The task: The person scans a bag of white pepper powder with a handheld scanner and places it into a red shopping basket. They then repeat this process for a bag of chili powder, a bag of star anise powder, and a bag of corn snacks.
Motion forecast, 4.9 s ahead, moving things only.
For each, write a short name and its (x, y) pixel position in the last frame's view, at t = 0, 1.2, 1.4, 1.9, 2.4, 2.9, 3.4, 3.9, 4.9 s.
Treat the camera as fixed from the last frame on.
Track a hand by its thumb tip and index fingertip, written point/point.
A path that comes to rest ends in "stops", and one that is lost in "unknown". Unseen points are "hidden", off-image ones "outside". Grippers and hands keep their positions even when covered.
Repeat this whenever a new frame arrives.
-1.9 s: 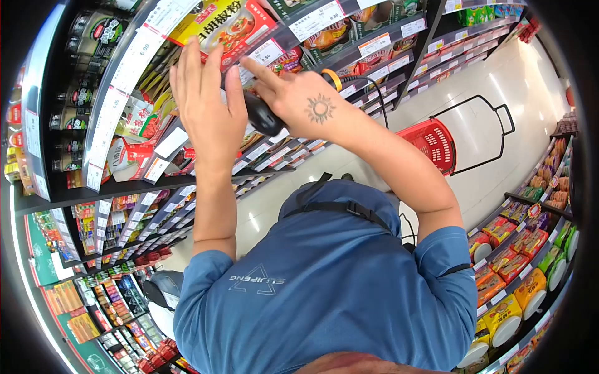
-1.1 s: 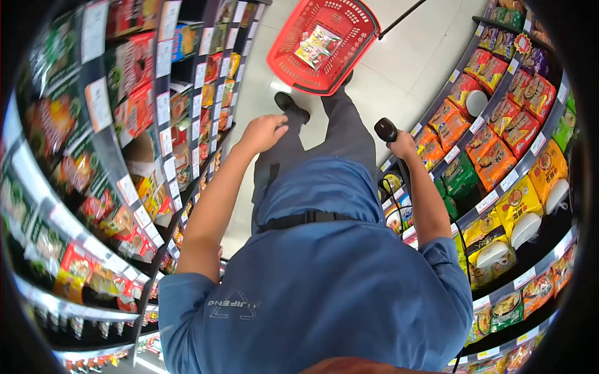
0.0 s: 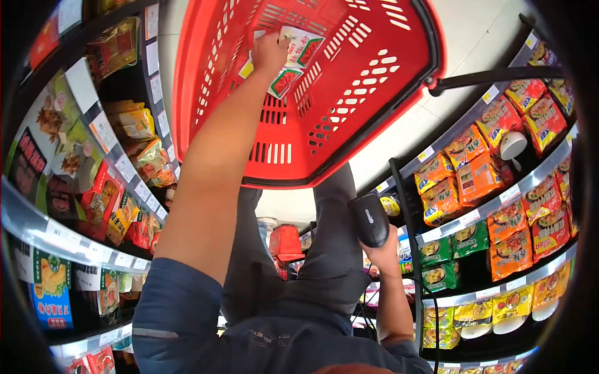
black handheld barcode scanner: (369, 220) hidden outside hidden outside outside outside outside outside
white and yellow chili powder packet: (297, 50) hidden hidden outside outside outside outside outside outside

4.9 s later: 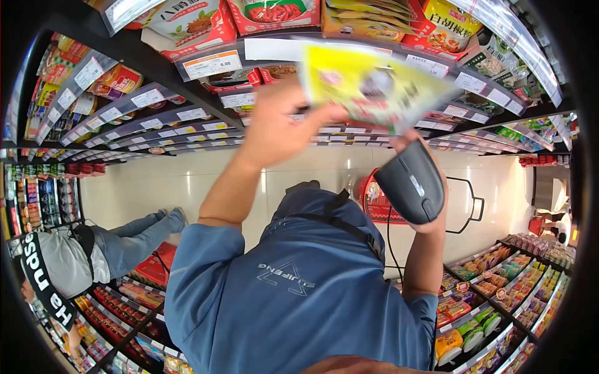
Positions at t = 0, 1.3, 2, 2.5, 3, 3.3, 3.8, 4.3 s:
black handheld barcode scanner: (410, 183) (264, 68) (274, 76) (280, 77) (284, 74) (288, 72) (290, 82) (272, 88)
white and yellow chili powder packet: (373, 88) outside outside outside outside outside stops
left hand: (342, 111)/(340, 91) outside (230, 3)/outside (246, 9)/(233, 6) outside outside outside (242, 14)/(223, 9)
right hand: (397, 204)/(399, 148) (304, 72)/(296, 57) (314, 83)/(305, 64) (329, 96)/(316, 68) (328, 90)/(318, 69) (328, 82)/(324, 71) (330, 86)/(329, 79) (313, 89)/(311, 82)

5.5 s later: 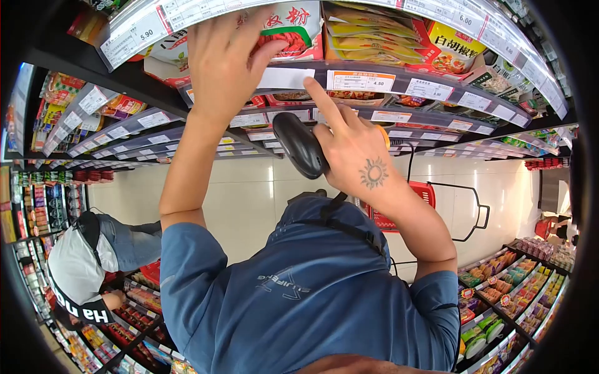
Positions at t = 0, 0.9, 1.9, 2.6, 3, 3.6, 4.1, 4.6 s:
black handheld barcode scanner: (299, 144) (376, 194) (415, 253) (389, 226) (391, 228) (443, 246) (466, 264) (441, 272)
white and yellow chili powder packet: (285, 22) (272, 29) stops
white and yellow chili powder packet: hidden hidden (437, 219) (378, 202) (385, 203) (453, 197) (479, 206) (456, 229)
left hand: (286, 45)/(279, 12) (298, 95)/(298, 79) (428, 229)/(421, 229) (378, 203)/(372, 201) (383, 204)/(381, 202) (461, 198)/(459, 201) (503, 214)/(496, 218) (451, 220)/(456, 219)
right hand: (338, 150)/(334, 139) (384, 211)/(386, 194) (413, 264)/(417, 258) (390, 233)/(392, 228) (392, 235)/(394, 231) (439, 248)/(440, 245) (457, 270)/(462, 265) (428, 278)/(450, 255)

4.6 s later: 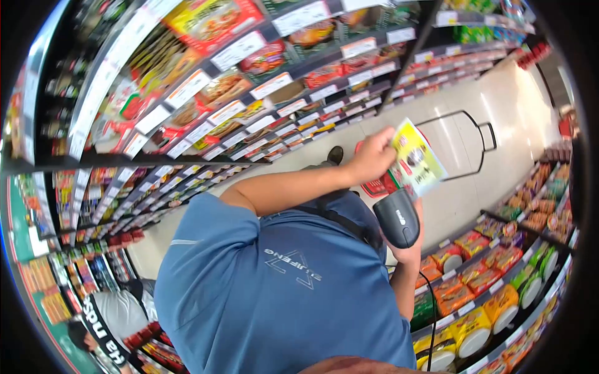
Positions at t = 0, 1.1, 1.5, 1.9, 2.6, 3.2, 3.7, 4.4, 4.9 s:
black handheld barcode scanner: (397, 218) (217, 150) (135, 153) (120, 135) (132, 155) (144, 172) (120, 162) (171, 168) (133, 154)
white and yellow chili powder packet: (415, 159) (222, 127) (133, 130) (128, 115) (156, 155) (115, 130) (92, 134) (95, 116) (98, 119)
left hand: (391, 150)/(397, 147) (172, 141)/(170, 131) (105, 136)/(99, 128) (114, 121)/(105, 120) (133, 153)/(123, 149) (119, 145)/(117, 138) (98, 136)/(96, 131) (107, 116)/(102, 113) (106, 117)/(100, 115)
right hand: (380, 231)/(402, 193) (208, 149)/(213, 122) (133, 123)/(121, 95) (123, 128)/(111, 106) (135, 146)/(140, 119) (155, 183)/(132, 153) (142, 168)/(113, 148) (188, 172)/(164, 152) (150, 155)/(132, 134)

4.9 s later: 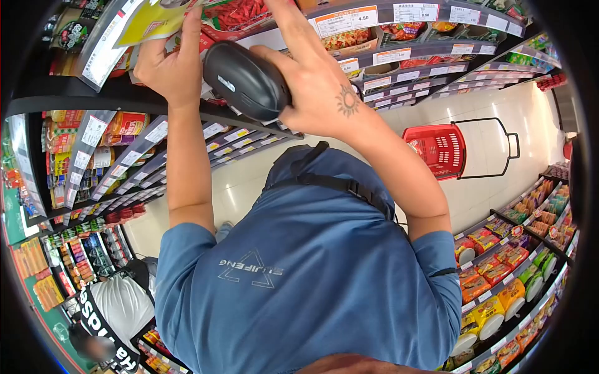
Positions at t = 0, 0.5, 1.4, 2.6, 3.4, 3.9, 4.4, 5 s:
black handheld barcode scanner: (245, 81) (242, 55) (247, 69) (265, 60) (244, 52) (239, 52) (230, 50) (233, 67)
white and yellow chili powder packet: (164, 17) (178, 2) outside outside outside outside outside outside
left hand: (194, 8)/(178, 4) (208, 8)/(189, 7) (244, 13)/(211, 18) (235, 32)/(214, 12) (228, 2)/outside outside outside (234, 6)/outside
right hand: (279, 91)/(260, 45) (277, 62)/(274, 23) (278, 62)/(276, 46) (304, 57)/(305, 45) (276, 47)/(268, 39) (271, 51)/(265, 36) (265, 49)/(257, 36) (265, 63)/(260, 50)

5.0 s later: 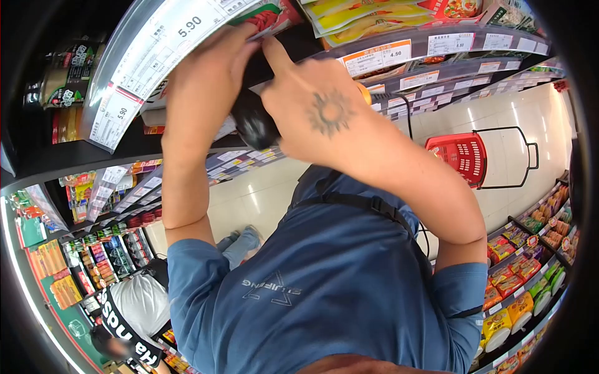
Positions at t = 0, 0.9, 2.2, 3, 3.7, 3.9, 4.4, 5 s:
black handheld barcode scanner: (255, 119) (304, 183) (297, 144) (287, 132) (411, 195) (426, 201) (442, 215) (443, 214)
white and yellow chili powder packet: (264, 16) (252, 30) (243, 47) (242, 49) (275, 18) (272, 35) hidden hidden
left hand: (248, 45)/(250, 28) (280, 57)/(270, 56) (221, 80)/(199, 71) (208, 56)/(198, 77) (265, 41)/(254, 40) (362, 110)/(361, 110) (426, 191)/(426, 183) (445, 167)/(441, 165)
right hand: (289, 115)/(283, 97) (354, 185)/(351, 169) (325, 144)/(315, 118) (335, 127)/(326, 113) (421, 211)/(420, 193) (429, 215)/(431, 200) (438, 229)/(439, 224) (442, 222)/(442, 220)

